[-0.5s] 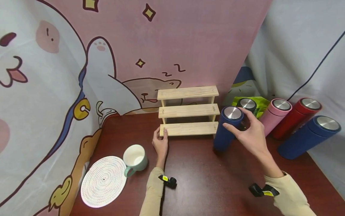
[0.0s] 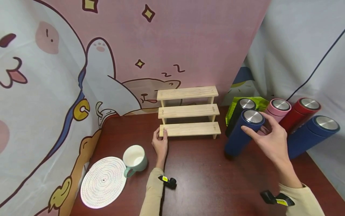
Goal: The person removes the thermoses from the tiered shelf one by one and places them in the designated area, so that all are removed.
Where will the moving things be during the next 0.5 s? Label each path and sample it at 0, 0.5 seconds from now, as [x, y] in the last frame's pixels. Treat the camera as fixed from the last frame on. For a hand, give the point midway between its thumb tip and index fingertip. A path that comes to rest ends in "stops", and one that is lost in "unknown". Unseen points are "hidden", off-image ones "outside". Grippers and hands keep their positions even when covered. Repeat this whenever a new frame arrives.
dark blue thermos: [243, 133] [260, 139]
right hand: [256, 120] [275, 125]

